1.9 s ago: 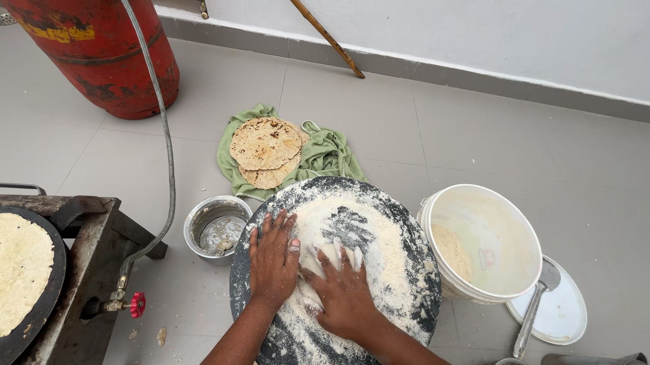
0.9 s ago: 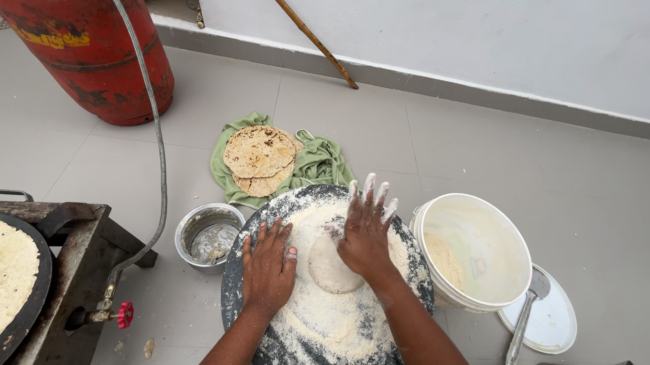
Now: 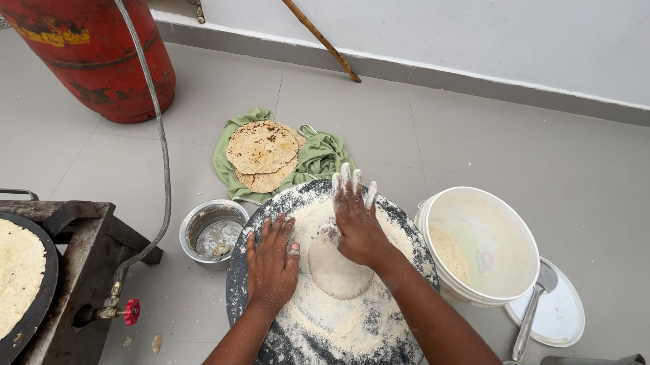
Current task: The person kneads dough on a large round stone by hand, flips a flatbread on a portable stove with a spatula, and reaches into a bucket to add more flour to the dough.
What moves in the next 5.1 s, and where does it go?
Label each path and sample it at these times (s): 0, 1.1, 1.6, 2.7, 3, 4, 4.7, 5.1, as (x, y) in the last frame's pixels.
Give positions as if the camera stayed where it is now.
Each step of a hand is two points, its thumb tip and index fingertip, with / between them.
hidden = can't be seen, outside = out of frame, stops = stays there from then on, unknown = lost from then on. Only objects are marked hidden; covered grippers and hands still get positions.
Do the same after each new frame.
right hand: (336, 232)/(338, 187) (340, 212)/(354, 172) (331, 280)/(317, 257) (314, 274)/(315, 256) (327, 238)/(320, 191) (337, 286)/(326, 241) (338, 275)/(349, 235) (335, 267)/(330, 223)

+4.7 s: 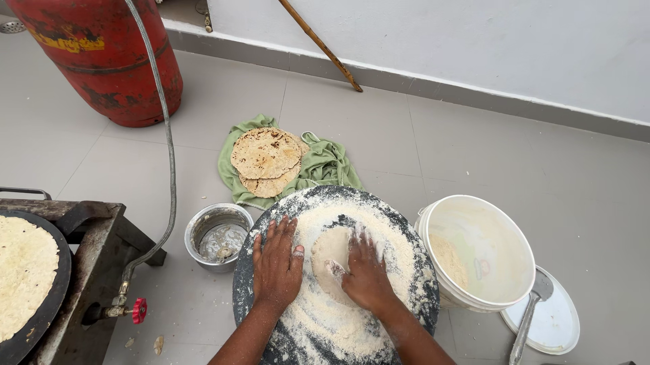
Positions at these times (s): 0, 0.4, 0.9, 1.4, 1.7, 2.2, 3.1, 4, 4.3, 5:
right hand: (342, 276)/(353, 237) (340, 268)/(336, 225) (339, 269)/(337, 238) (336, 261)/(324, 218) (335, 269)/(320, 232) (320, 263)/(316, 224) (324, 264)/(328, 225) (332, 259)/(329, 220) (316, 291)/(316, 243) (325, 254)/(319, 214)

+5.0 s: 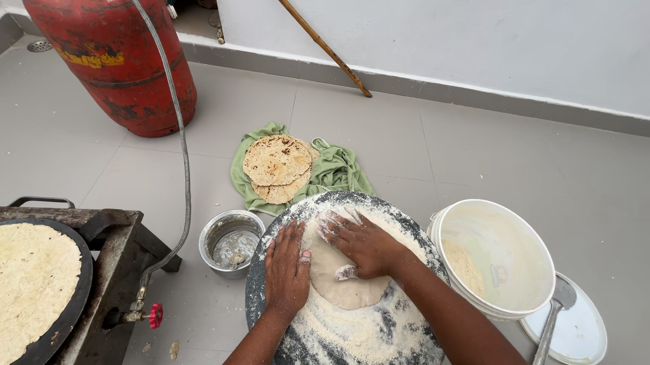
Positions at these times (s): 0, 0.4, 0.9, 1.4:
right hand: (337, 261)/(331, 221) (337, 266)/(329, 234) (345, 269)/(325, 227) (338, 280)/(329, 246)

